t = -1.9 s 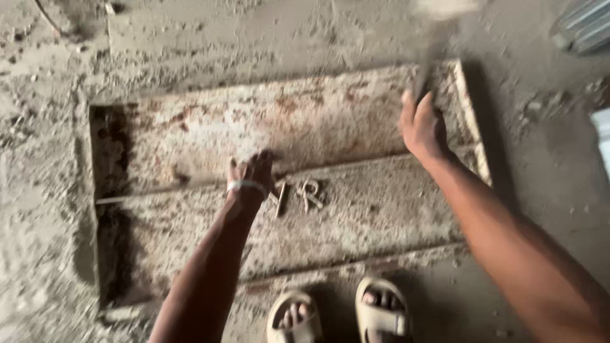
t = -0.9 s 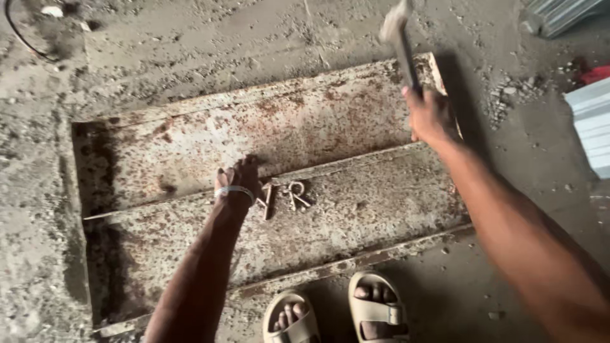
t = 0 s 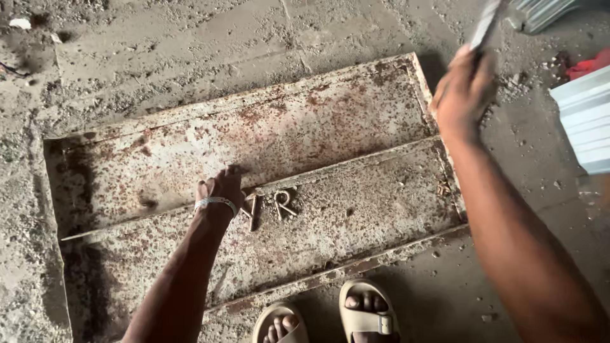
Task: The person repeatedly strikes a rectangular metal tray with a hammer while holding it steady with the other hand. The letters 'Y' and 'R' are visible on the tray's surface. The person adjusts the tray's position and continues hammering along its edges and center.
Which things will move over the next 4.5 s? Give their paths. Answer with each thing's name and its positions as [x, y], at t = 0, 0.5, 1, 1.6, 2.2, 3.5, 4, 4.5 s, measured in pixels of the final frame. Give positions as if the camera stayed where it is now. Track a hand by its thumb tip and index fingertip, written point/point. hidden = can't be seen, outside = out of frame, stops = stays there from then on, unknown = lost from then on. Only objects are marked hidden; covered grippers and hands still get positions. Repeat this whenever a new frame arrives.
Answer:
metal-handled hammer: [486, 24] [409, 52] [424, 79] [553, 4] [521, 1] [482, 50] [425, 85] [530, 13]
right hand: [468, 51]/[452, 60] [408, 92]/[416, 105] [423, 91]/[438, 90] [501, 48]/[520, 37] [491, 36]/[487, 45] [473, 86]/[465, 103] [413, 115]/[421, 126] [474, 51]/[484, 36]

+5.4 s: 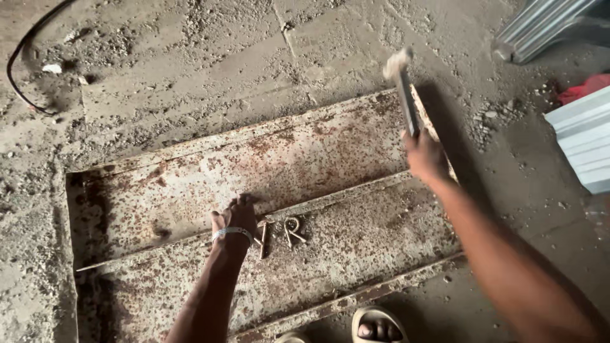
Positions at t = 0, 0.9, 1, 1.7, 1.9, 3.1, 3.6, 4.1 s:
metal-handled hammer: [407, 100] [466, 36] [515, 21] [420, 53] [453, 48] [331, 97] [318, 137] [371, 63]
left hand: [258, 218]/[249, 195] [262, 235]/[249, 198] [262, 234]/[249, 198] [263, 225]/[254, 196] [266, 223]/[247, 197] [261, 218]/[237, 175] [262, 218]/[235, 178] [262, 220]/[236, 180]
right hand: [404, 132]/[413, 141] [458, 81]/[448, 95] [486, 42]/[479, 51] [422, 110]/[417, 128] [416, 88]/[415, 76] [342, 145]/[337, 153] [325, 165]/[336, 176] [346, 95]/[341, 111]

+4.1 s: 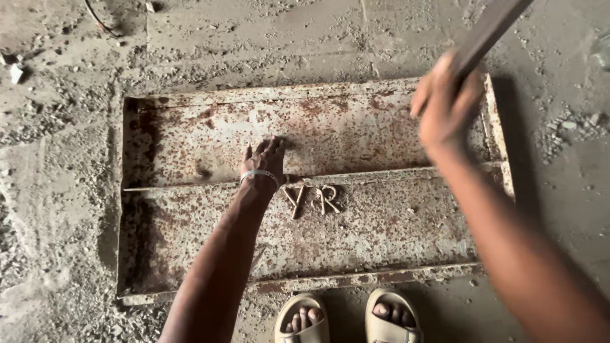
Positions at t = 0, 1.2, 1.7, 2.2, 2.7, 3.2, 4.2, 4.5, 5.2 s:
metal-handled hammer: [491, 29] [442, 117] [439, 161] outside [573, 69] [464, 159] outside [553, 164] [595, 165]
left hand: [302, 182]/[284, 137] [299, 177]/[289, 152] [304, 180]/[286, 146] [305, 180]/[289, 152] [304, 178]/[293, 153] [305, 179]/[292, 154] [305, 177]/[287, 151] [305, 180]/[290, 156] [304, 177]/[285, 152]
right hand: [448, 61]/[432, 80] [443, 177]/[439, 193] [427, 191]/[432, 205] [567, 76]/[538, 77] [539, 141]/[519, 150] [449, 195]/[453, 211] outside [518, 174]/[511, 182] [548, 171]/[526, 176]

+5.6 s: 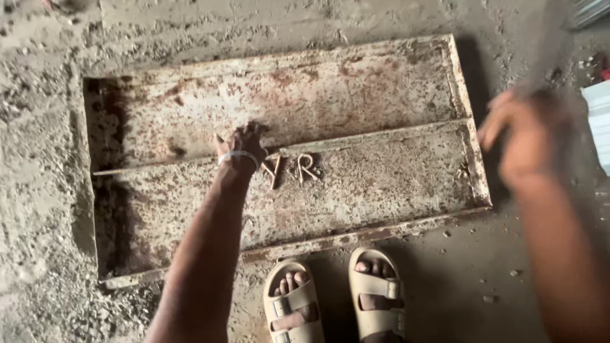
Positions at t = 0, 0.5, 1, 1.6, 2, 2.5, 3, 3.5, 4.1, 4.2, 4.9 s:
metal-handled hammer: [545, 52] [407, 151] [522, 95] [502, 54] [366, 139] [375, 89] [351, 107] [332, 121] [323, 133] [319, 130] [349, 131]
left hand: [275, 150]/[262, 123] [270, 152]/[260, 124] [274, 151]/[258, 122] [272, 157]/[260, 123] [276, 160]/[255, 125] [254, 170]/[217, 133] [248, 165]/[218, 127] [244, 165]/[218, 129] [238, 154]/[219, 128] [237, 153]/[218, 129] [278, 167]/[260, 127]
right hand: [516, 108]/[512, 110] [394, 185]/[402, 193] [472, 101]/[444, 129] [452, 67]/[456, 86] [372, 177]/[381, 185] [344, 118]/[349, 135] [392, 41]/[391, 79] [350, 168]/[358, 173] [324, 165]/[338, 175] [332, 167]/[344, 176] [351, 171]/[363, 183]

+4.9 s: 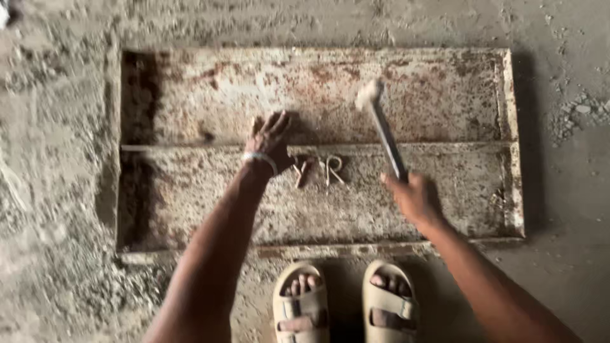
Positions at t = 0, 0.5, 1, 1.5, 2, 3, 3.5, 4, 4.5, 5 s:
metal-handled hammer: [386, 138] [566, 90] outside [426, 141] [512, 125] [470, 70] [421, 89] [555, 29] [372, 72] [326, 138]
left hand: [306, 165]/[292, 121] [314, 159]/[291, 113] [314, 158]/[292, 111] [314, 158]/[295, 113] [315, 158]/[291, 114] [315, 158]/[294, 117] [312, 158]/[293, 112] [285, 152]/[265, 117] [279, 154]/[256, 112] [265, 160]/[232, 115]
right hand: [383, 180]/[393, 194] [500, 83]/[476, 110] outside/[580, 126] [424, 186]/[428, 197] [475, 147]/[457, 166] [460, 129]/[462, 138] [422, 114]/[411, 132] outside/[534, 33] [386, 136]/[384, 150] [341, 172]/[358, 182]

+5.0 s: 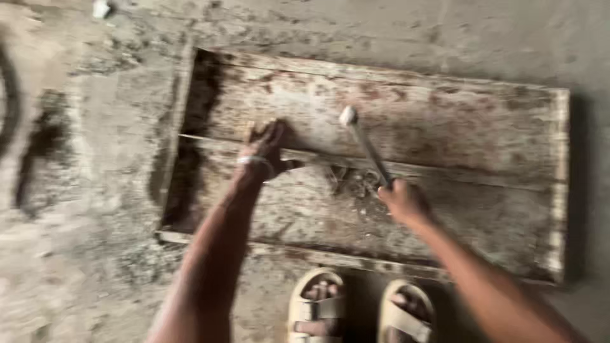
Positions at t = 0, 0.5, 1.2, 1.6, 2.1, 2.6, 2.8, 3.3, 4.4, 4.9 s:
metal-handled hammer: [368, 152] [511, 67] [510, 110] [354, 157] [432, 77] [327, 92] [473, 72] [431, 121] outside [588, 91]
left hand: [306, 165]/[282, 118] [299, 168]/[283, 120] [226, 152]/[226, 120] [223, 150]/[225, 132] [225, 152]/[228, 131] [224, 149]/[230, 132] [226, 150]/[225, 122] [303, 173]/[309, 137] [304, 166]/[316, 142] [306, 164]/[313, 143]
right hand: [377, 186]/[393, 199] [509, 55]/[478, 100] [459, 99]/[455, 115] [357, 200]/[367, 210] [374, 88]/[366, 111] [362, 166]/[363, 174] [420, 82]/[419, 106] [423, 181]/[436, 202] outside/[582, 126] [535, 153]/[531, 168]

